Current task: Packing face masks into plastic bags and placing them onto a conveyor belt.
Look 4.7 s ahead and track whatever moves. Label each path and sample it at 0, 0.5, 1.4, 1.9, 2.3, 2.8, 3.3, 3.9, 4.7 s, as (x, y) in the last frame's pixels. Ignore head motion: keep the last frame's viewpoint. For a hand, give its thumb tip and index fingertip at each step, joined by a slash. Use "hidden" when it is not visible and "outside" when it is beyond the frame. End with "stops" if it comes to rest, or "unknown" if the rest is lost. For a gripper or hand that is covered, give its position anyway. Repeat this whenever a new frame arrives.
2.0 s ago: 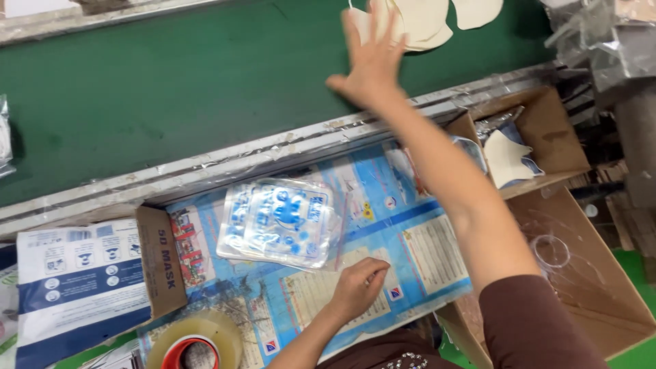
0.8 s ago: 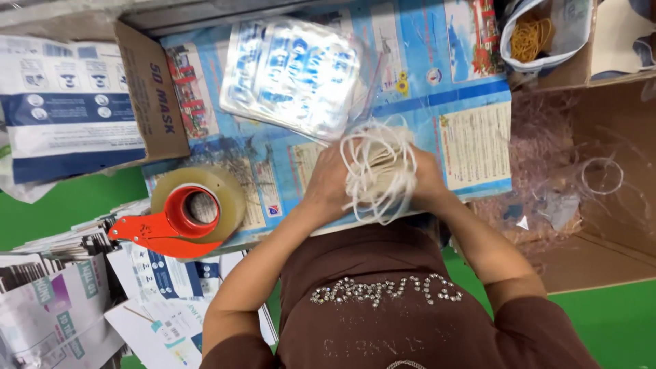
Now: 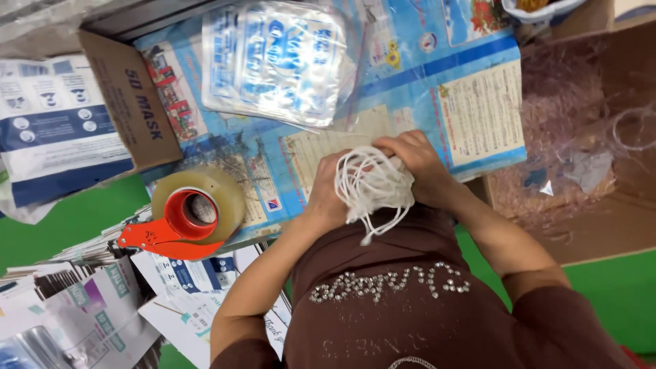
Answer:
stack of cream face masks: (375, 184) (388, 205) (403, 56) (397, 106) (373, 111) (375, 172) (373, 186) (370, 184) (358, 197)
clear plastic bag: hidden hidden (275, 63) (264, 75) (295, 147) (368, 182) (378, 185) (380, 176) (370, 181)
left hand: (376, 201)/(370, 163) (379, 204)/(388, 172) (329, 74)/(325, 66) (306, 101)/(300, 90) (333, 148)/(325, 127) (383, 205)/(383, 158) (382, 187)/(374, 153) (384, 194)/(383, 160) (371, 178)/(358, 168)
right hand: (383, 180)/(381, 147) (383, 182)/(378, 137) (384, 84)/(389, 55) (393, 119)/(389, 90) (369, 128)/(375, 95) (381, 187)/(371, 165) (389, 174)/(383, 162) (381, 167)/(391, 156) (384, 178)/(374, 161)

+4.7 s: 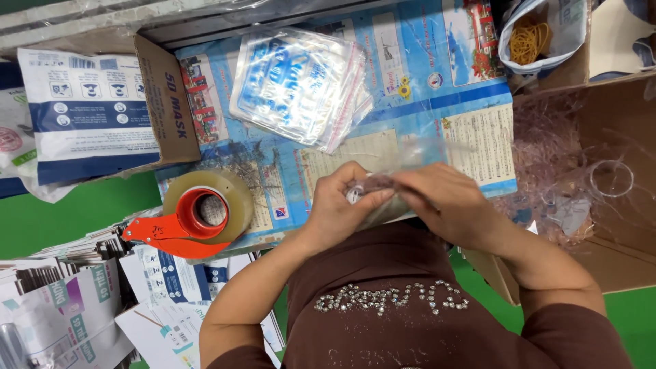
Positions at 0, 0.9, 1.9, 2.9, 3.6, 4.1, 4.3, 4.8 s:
stack of cream face masks: (383, 203) (389, 190) (419, 243) outside hidden hidden hidden hidden
clear plastic bag: (392, 193) (390, 180) (414, 241) outside hidden hidden hidden hidden
stack of cream face masks: hidden hidden hidden hidden outside outside outside (368, 131)
left hand: (387, 194)/(375, 185) (370, 172)/(376, 136) (353, 207)/(370, 209) (229, 54)/(199, 20) (413, 186)/(416, 181) (410, 185)/(414, 178) (408, 181)/(410, 169) (358, 160)/(342, 123)
right hand: (402, 193)/(396, 175) outside (454, 202)/(450, 195) (438, 155)/(438, 140) outside outside outside (396, 180)/(406, 108)

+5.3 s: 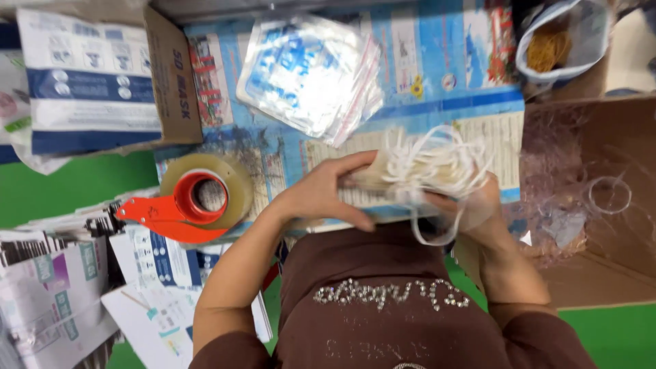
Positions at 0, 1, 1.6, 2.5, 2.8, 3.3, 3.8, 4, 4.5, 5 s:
stack of cream face masks: (422, 174) (391, 205) (391, 95) (413, 180) (395, 179) (392, 185) (397, 174) (392, 172) (393, 204) (379, 206)
clear plastic bag: hidden hidden (307, 72) (339, 178) (390, 186) (395, 177) (399, 168) (402, 163) (401, 192) (382, 188)
left hand: (367, 223)/(382, 157) (369, 189)/(384, 171) (331, 79)/(329, 75) (388, 201)/(383, 177) (392, 210)/(388, 174) (383, 174)/(374, 168) (386, 200)/(386, 145) (383, 196)/(384, 142) (390, 193)/(388, 176) (382, 194)/(382, 134)
right hand: (413, 193)/(423, 156) (383, 191)/(377, 153) (374, 118)/(383, 92) (394, 201)/(391, 178) (402, 199)/(393, 181) (435, 150)/(449, 136) (426, 152)/(446, 133) (407, 190)/(427, 160) (412, 187)/(390, 175) (391, 148)/(391, 135)

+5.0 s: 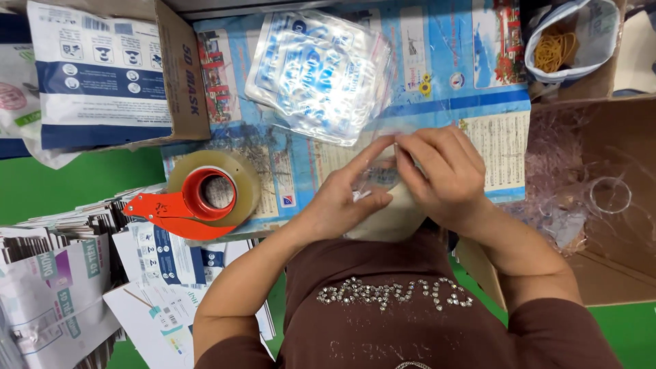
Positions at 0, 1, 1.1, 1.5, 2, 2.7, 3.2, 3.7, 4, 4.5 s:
stack of cream face masks: (390, 210) (439, 201) (444, 214) (449, 226) (435, 243) outside outside stops
clear plastic bag: (392, 193) (441, 188) (446, 199) (450, 218) (434, 239) outside outside stops
stack of cream face masks: hidden hidden hidden hidden hidden hidden hidden outside outside (403, 131)
left hand: (391, 199)/(391, 139) (410, 171)/(426, 161) (417, 175)/(433, 165) (411, 191)/(430, 176) (360, 206)/(369, 215) (262, 81)/(210, 34) (427, 183)/(433, 176) (423, 186)/(431, 180) (423, 182)/(431, 177) (392, 152)/(382, 126)
right hand: (400, 153)/(401, 141) (566, 214)/(568, 216) (546, 221)/(555, 219) (465, 211)/(460, 188) (477, 202)/(466, 204) (461, 136)/(463, 125) (447, 45)/outside outside outside (430, 176)/(429, 133)

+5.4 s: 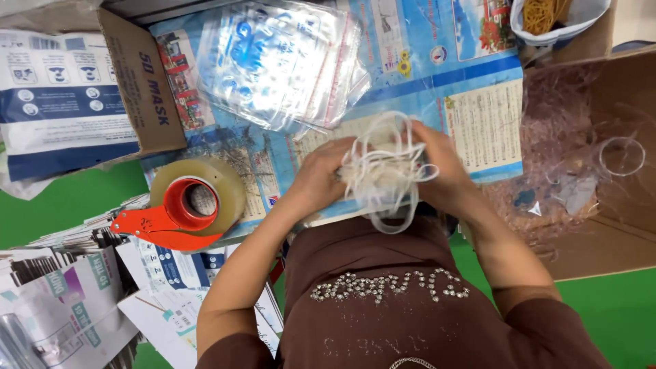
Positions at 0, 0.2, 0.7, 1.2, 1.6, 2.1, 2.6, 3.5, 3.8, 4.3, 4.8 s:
stack of cream face masks: (386, 172) (376, 172) (386, 200) (385, 141) (342, 58) (376, 104) (394, 148) (385, 170) (386, 173) (362, 180) (365, 183)
clear plastic bag: hidden hidden hidden hidden (245, 65) (242, 91) (293, 161) (388, 168) (388, 167) (365, 168) (366, 167)
left hand: (365, 177)/(370, 151) (375, 181)/(372, 154) (376, 197)/(385, 174) (324, 148)/(324, 129) (275, 75)/(271, 71) (281, 104)/(275, 96) (351, 163)/(339, 134) (362, 167)/(366, 143) (382, 176)/(375, 164) (364, 164)/(366, 151) (360, 169)/(352, 120)
right hand: (387, 177)/(393, 129) (379, 178)/(381, 143) (386, 185)/(382, 146) (364, 146)/(356, 113) (328, 93)/(333, 61) (364, 123)/(359, 102) (377, 171)/(378, 128) (394, 150)/(403, 126) (390, 140)/(402, 132) (369, 155)/(370, 137) (362, 134)/(357, 113)

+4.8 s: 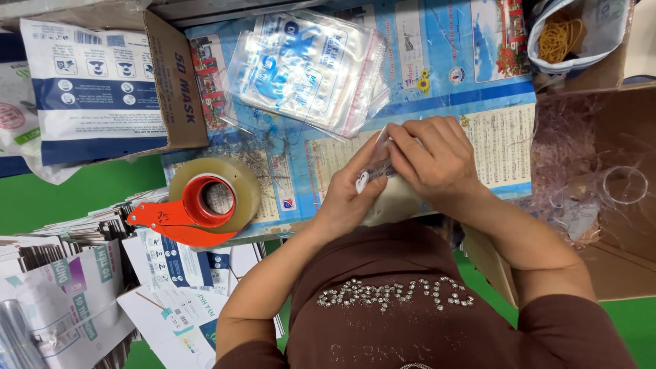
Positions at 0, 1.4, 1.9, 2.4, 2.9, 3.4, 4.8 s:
stack of cream face masks: (392, 195) (420, 236) (420, 214) outside hidden hidden hidden
clear plastic bag: (394, 179) (416, 231) (416, 210) outside hidden hidden hidden
left hand: (385, 181)/(382, 133) (381, 194)/(401, 178) (369, 207)/(366, 202) (214, 69)/(176, 46) (361, 141)/(324, 97) (392, 118)/(366, 72) (399, 127)/(375, 71)
right hand: (394, 147)/(393, 127) (456, 194)/(452, 185) (466, 187)/(467, 177) (461, 151)/(462, 137) (441, 127)/(439, 114) (437, 98)/(436, 80) (467, 106)/(471, 46)

